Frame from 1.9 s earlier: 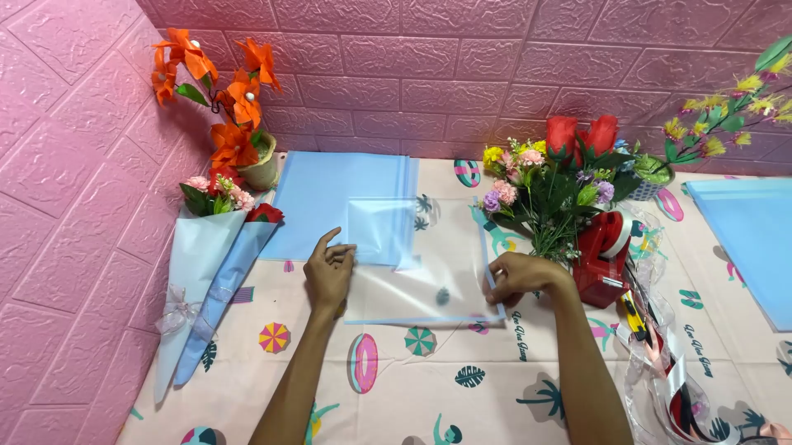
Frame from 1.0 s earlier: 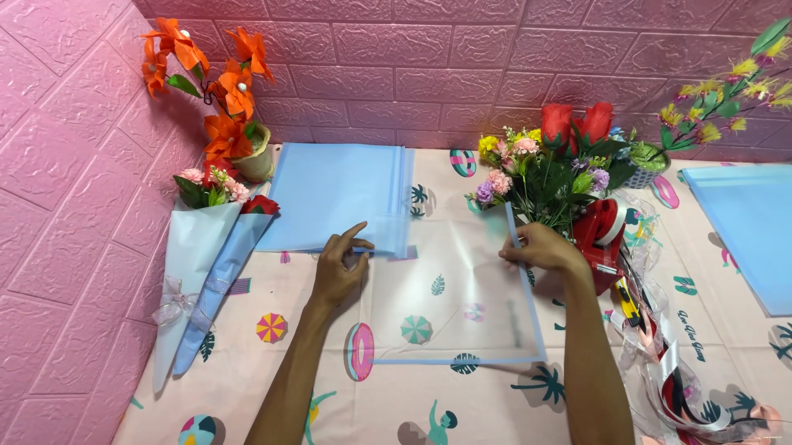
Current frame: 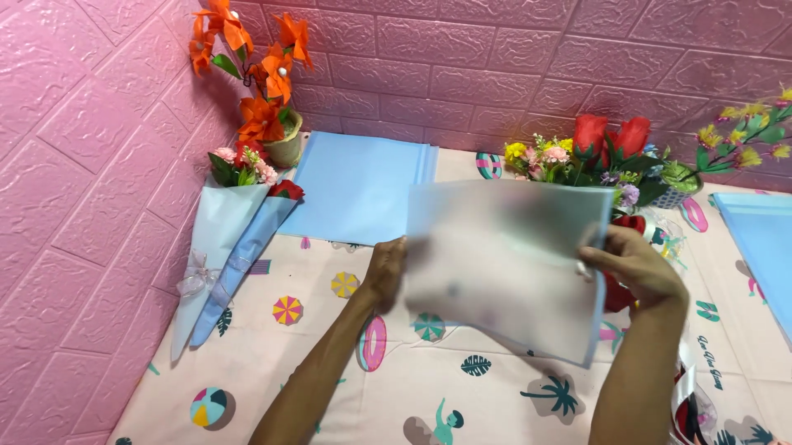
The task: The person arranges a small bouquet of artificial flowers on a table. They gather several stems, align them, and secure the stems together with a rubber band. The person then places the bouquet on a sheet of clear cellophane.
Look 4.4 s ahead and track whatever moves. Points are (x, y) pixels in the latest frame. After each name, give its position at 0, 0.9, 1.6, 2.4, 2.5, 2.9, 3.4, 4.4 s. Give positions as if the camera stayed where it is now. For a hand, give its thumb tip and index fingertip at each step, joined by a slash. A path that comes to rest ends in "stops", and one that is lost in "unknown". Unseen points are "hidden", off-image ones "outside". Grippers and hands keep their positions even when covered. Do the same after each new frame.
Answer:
clear cellophane sheet with blue border: (505, 266) (463, 286) (467, 300) (471, 300) (472, 300) (457, 290) (455, 288) (478, 310)
left hand: (401, 237)/(393, 260) (398, 235)/(389, 199) (409, 248)/(399, 204) (406, 246)/(404, 206) (408, 248)/(413, 210) (400, 234)/(386, 204) (395, 234)/(389, 206) (409, 246)/(397, 209)
right hand: (583, 254)/(582, 255) (531, 250)/(532, 244) (542, 268)/(538, 262) (544, 238)/(542, 239) (530, 241)/(542, 232) (533, 247)/(528, 232) (525, 244)/(535, 223) (545, 246)/(542, 241)

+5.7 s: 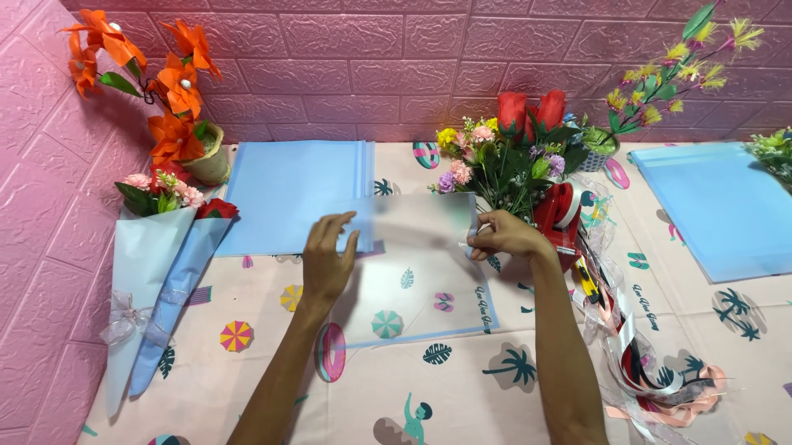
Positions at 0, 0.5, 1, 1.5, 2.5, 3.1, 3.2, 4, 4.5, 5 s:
red artificial rose: (511, 111) (511, 111) (511, 111) (511, 111) (511, 111) (511, 111) (511, 111) (551, 128) (558, 103) (529, 120)
left hand: (354, 230)/(354, 212) (407, 323)/(415, 285) (399, 297)/(405, 275) (405, 326)/(410, 291) (416, 303)/(418, 270) (415, 303)/(417, 271) (415, 303)/(417, 272) (436, 266)/(442, 249) (432, 269)/(441, 256) (433, 272)/(442, 267)
right hand: (468, 245)/(468, 242) (480, 248)/(477, 246) (489, 251)/(488, 250) (503, 236)/(507, 244) (498, 234)/(503, 231) (496, 223)/(501, 217) (501, 225)/(504, 221) (460, 238)/(461, 235) (505, 221)/(505, 219) (485, 216)/(491, 209)

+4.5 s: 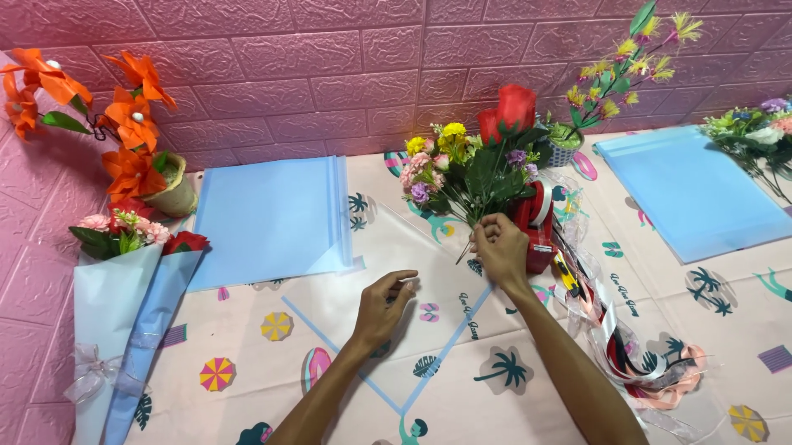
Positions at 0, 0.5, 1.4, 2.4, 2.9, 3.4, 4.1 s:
red artificial rose: (516, 108) (490, 126) stops
left hand: (409, 284)/(417, 270) (410, 287)/(419, 280) (401, 284)/(404, 266) (401, 281)/(404, 269) (395, 277)/(399, 266) (402, 280)/(404, 270) (391, 276)/(394, 269)
right hand: (478, 228)/(478, 225) (458, 224)/(463, 216) (466, 213)/(470, 199) (433, 233)/(432, 225) (399, 279)/(398, 273) (398, 273)/(398, 269) (462, 228)/(459, 226)

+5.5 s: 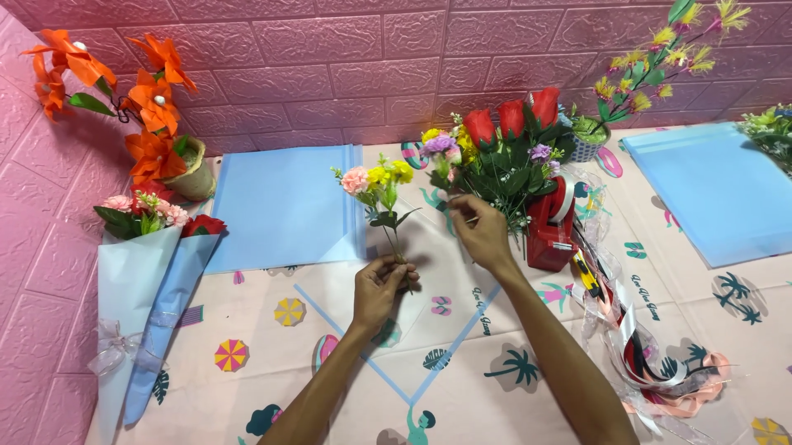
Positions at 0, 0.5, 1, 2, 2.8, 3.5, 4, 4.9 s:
small bouquet of pink and yellow flowers: (384, 204) (391, 206) (390, 205) (392, 205) (387, 206) (400, 211) stops
right hand: (450, 213)/(448, 204) (470, 221)/(467, 217) (495, 208)/(495, 206) (487, 215)/(490, 211) (446, 228)/(444, 224) (402, 253)/(404, 249) stops

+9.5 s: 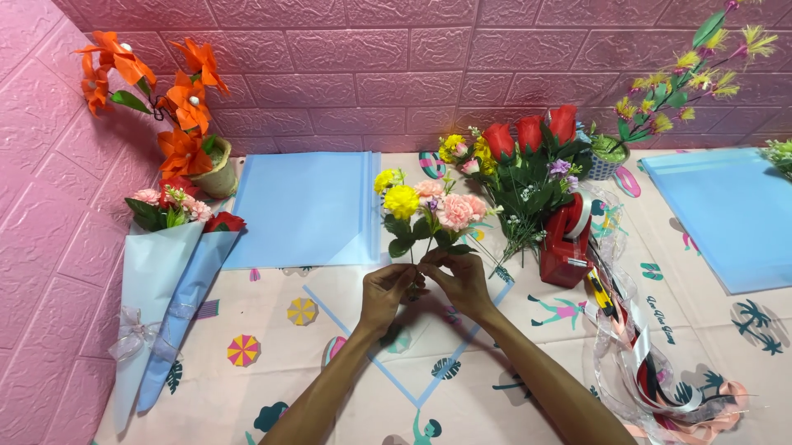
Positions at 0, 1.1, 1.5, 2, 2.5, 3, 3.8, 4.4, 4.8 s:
small bouquet of pink and yellow flowers: (427, 222) (423, 217) (439, 218) (442, 221) (444, 219) (441, 216) (441, 220) (426, 217) (433, 218)

